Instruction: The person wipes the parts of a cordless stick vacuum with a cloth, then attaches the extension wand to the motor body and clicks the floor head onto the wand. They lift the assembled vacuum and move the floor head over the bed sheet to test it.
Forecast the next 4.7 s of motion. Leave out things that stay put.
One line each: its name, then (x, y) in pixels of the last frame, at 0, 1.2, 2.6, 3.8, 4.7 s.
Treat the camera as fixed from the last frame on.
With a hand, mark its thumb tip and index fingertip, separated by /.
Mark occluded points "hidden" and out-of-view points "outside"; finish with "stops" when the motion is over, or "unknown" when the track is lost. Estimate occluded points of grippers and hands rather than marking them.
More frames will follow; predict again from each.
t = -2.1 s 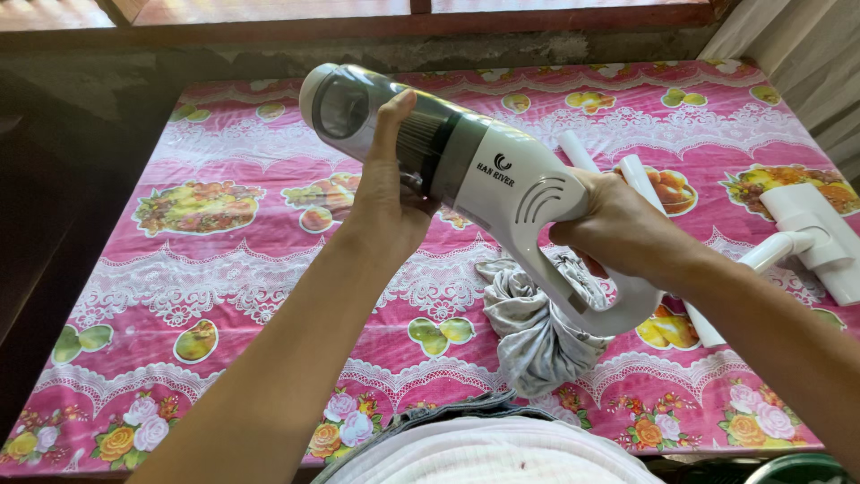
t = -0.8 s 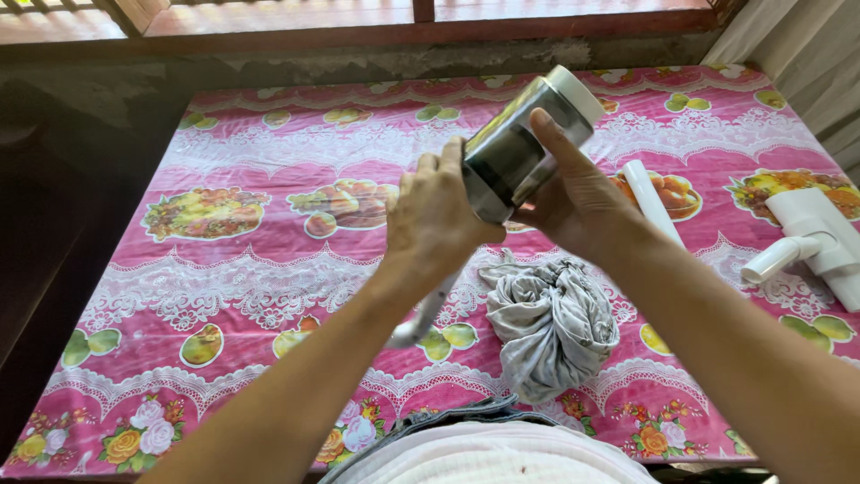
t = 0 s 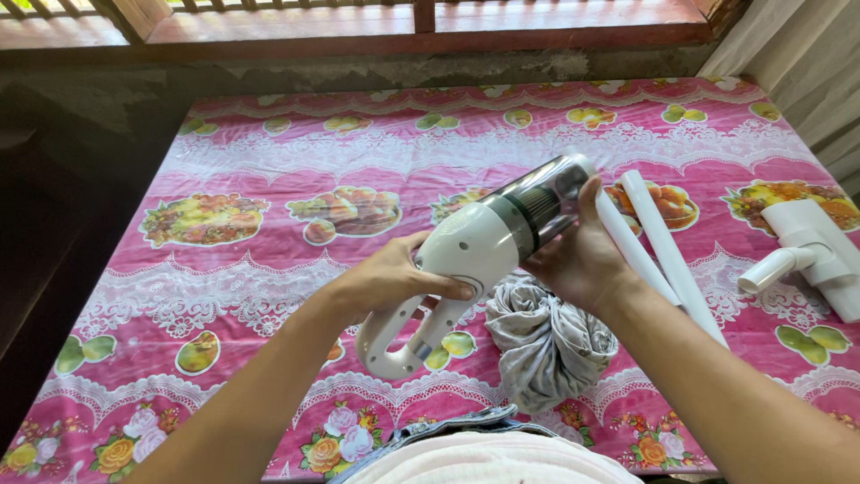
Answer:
white handheld vacuum motor body: (473, 245) (464, 240) (474, 222) (468, 245) (461, 243)
crumpled grey cloth: (548, 340) (524, 280) (548, 242) (552, 274) (568, 280)
left hand: (465, 295)/(469, 252) (454, 301)/(435, 220) (419, 225)/(463, 278) (436, 278)/(485, 206) (453, 301)/(435, 198)
right hand: (591, 184)/(529, 199) (536, 170)/(534, 166) (549, 125)/(557, 113) (486, 194)/(484, 193) (578, 186)/(584, 184)

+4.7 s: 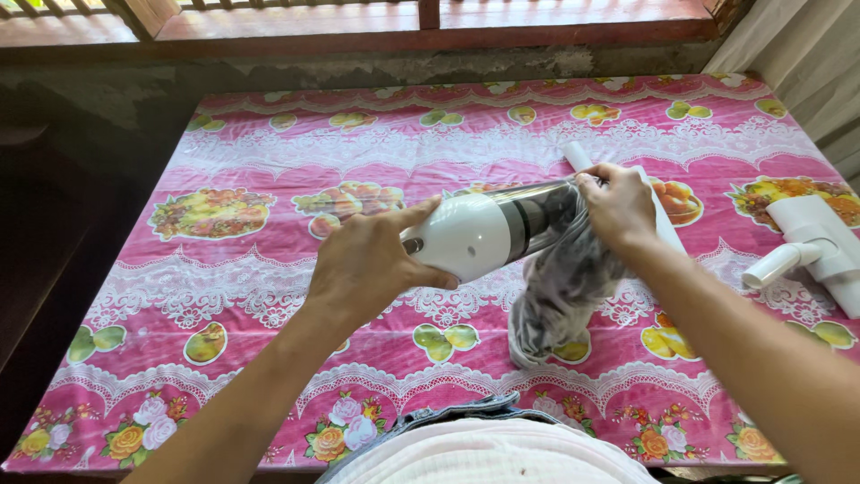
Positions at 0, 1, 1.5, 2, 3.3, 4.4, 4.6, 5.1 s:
white handheld vacuum motor body: (464, 235) (412, 231) (388, 247) (385, 259) (385, 249) stops
crumpled grey cloth: (571, 276) (522, 345) (530, 355) (530, 355) (517, 348) (561, 263) (580, 264) (510, 236)
white extension tube: (611, 208) (611, 208) (615, 212) (602, 221) (412, 248) (442, 239) (418, 295) (481, 229)
left hand: (456, 293)/(439, 191) (401, 250)/(400, 269) (379, 267)/(381, 276) (381, 288)/(375, 292) (434, 198)/(428, 200) (496, 255)/(496, 218) (462, 230)/(464, 239) (491, 173)/(500, 170)
right hand: (582, 182)/(587, 180) (555, 324)/(565, 304) (634, 283)/(656, 265) (626, 291)/(653, 279) (515, 352)/(551, 281) (587, 189)/(612, 178) (631, 192)/(641, 187) (505, 167)/(514, 165)

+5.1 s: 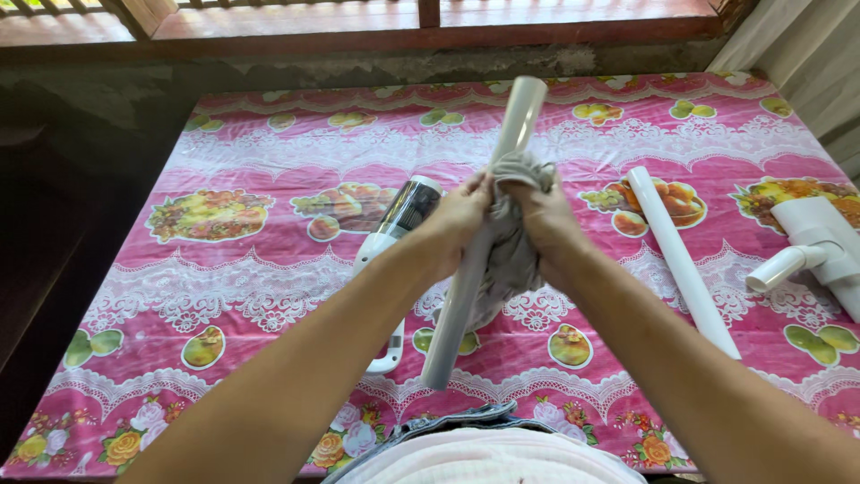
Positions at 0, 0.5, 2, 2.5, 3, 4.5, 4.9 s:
crumpled grey cloth: (511, 239) (560, 197) (520, 246) (544, 295) (576, 336) (575, 347) (575, 347)
white extension tube: (481, 235) (482, 261) (489, 231) (490, 240) (441, 245) (661, 234) (649, 246)
left hand: (492, 174)/(501, 171) (506, 225)/(504, 207) (485, 187)/(477, 178) (454, 188)/(449, 193) (371, 194)/(382, 199) (425, 236)/(374, 201) (422, 248)/(381, 218)
right hand: (505, 169)/(515, 166) (585, 103)/(596, 107) (512, 185)/(497, 194) (491, 251)/(498, 250) (530, 321)/(535, 299) (694, 223)/(677, 228) (674, 232)/(653, 230)

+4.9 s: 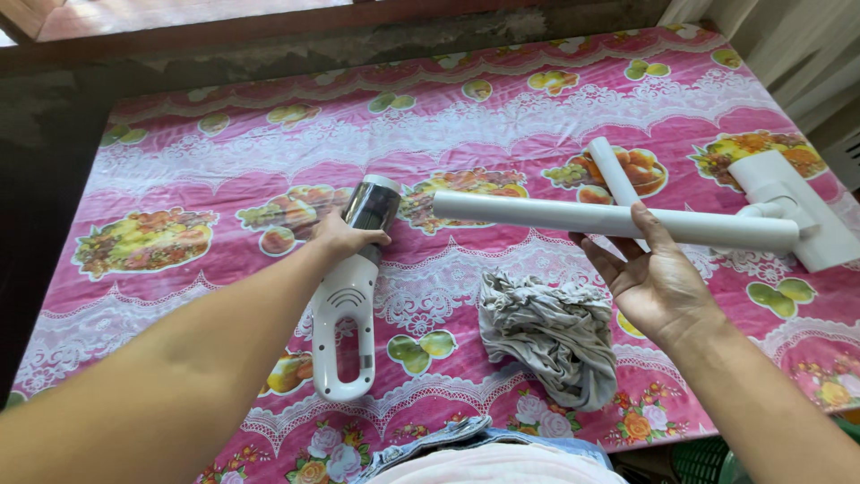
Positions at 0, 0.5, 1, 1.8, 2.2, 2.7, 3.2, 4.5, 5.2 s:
white handheld vacuum motor body: (349, 274) (333, 268) (328, 292) (297, 314) (289, 302) (317, 305) (312, 306) (335, 317) (318, 311)
white extension tube: (614, 221) (610, 225) (634, 251) (637, 233) (626, 252) (646, 236) (636, 160) (602, 170) (636, 244)
left hand: (389, 241)/(342, 213) (388, 266)/(364, 189) (383, 297)/(375, 209) (372, 336)/(388, 246) (378, 328)/(396, 236) (384, 324)/(404, 233) (374, 314)/(381, 218) (403, 324)/(404, 222) (372, 327)/(376, 233)
right hand: (638, 206)/(617, 203) (625, 184)/(615, 171) (521, 242)/(529, 231) (510, 279)/(515, 266) (532, 257)/(581, 276) (541, 261)/(561, 273) (677, 79)/(644, 119) (568, 108)/(578, 124) (515, 267)/(523, 257)

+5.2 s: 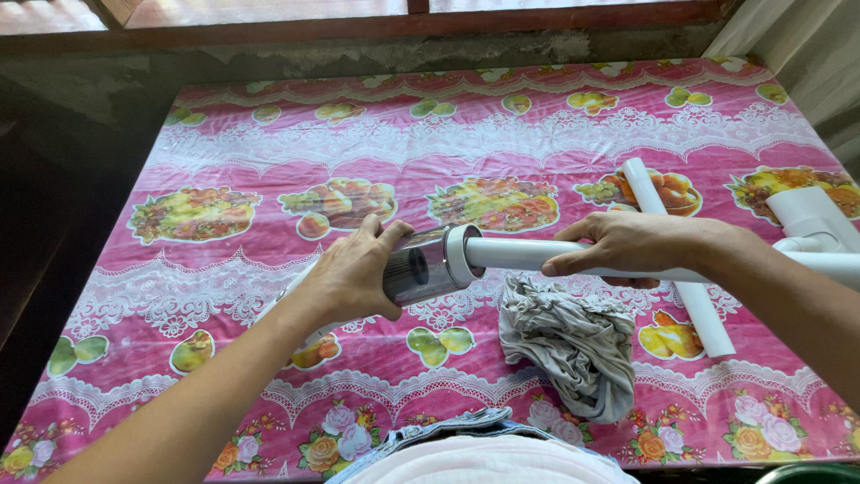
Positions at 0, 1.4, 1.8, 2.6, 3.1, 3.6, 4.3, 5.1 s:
white handheld vacuum motor body: (356, 282) (342, 274) (347, 283) (357, 302) (339, 269) (324, 251) (257, 257) (248, 261)
white extension tube: (665, 262) (664, 272) (668, 208) (659, 204) (631, 185) (587, 161) (489, 237) (469, 275)
left hand: (394, 318)/(407, 228) (386, 317)/(417, 229) (406, 323)/(413, 221) (414, 334)/(421, 236) (403, 303)/(414, 203) (376, 283)/(390, 196) (296, 288)/(329, 213) (323, 305)/(327, 233)
right hand: (541, 272)/(549, 266) (540, 289)/(552, 271) (555, 239)/(554, 239) (545, 270)/(546, 250) (538, 217)/(540, 221) (535, 213)/(523, 178) (584, 248)/(579, 221) (535, 291)/(548, 270)

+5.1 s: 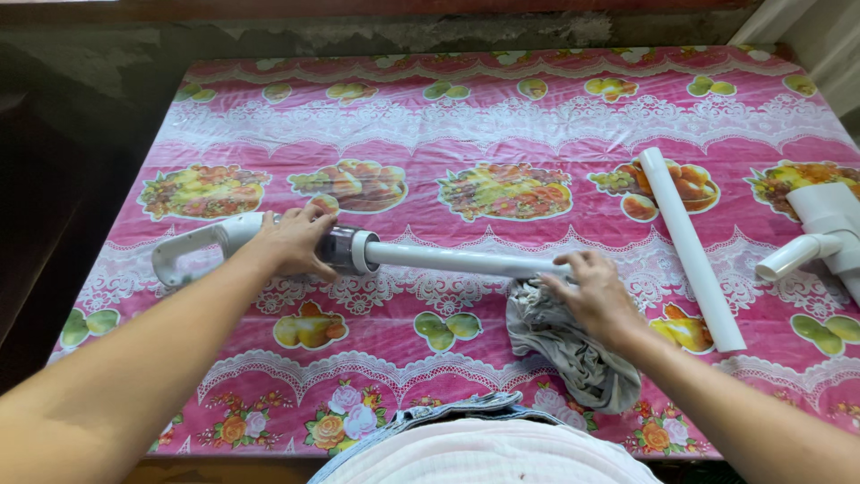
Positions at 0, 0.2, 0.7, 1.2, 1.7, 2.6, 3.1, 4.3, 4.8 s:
white handheld vacuum motor body: (258, 239) (260, 236) (254, 238) (245, 246) (239, 251) (239, 251) (219, 252) (229, 248) (273, 248)
white extension tube: (477, 262) (478, 261) (474, 256) (468, 246) (450, 245) (412, 248) (399, 242) (422, 250) (459, 249)
white extension tube: (691, 246) (691, 246) (691, 246) (691, 246) (691, 246) (725, 264) (844, 240) (744, 212) (691, 247)
left hand: (330, 287)/(335, 215) (341, 280)/(344, 215) (340, 283)/(357, 218) (336, 283)/(339, 214) (411, 278)/(400, 216) (487, 242)/(485, 255) (477, 221)/(495, 243) (495, 241)/(515, 253) (581, 215)/(579, 231)
right hand: (543, 279)/(558, 259) (542, 320)/(550, 275) (572, 275)/(558, 252) (553, 276)/(560, 238) (696, 288)/(716, 264) (673, 304)/(675, 313) (785, 232)/(726, 232) (658, 220)/(650, 226) (625, 242)/(620, 259)

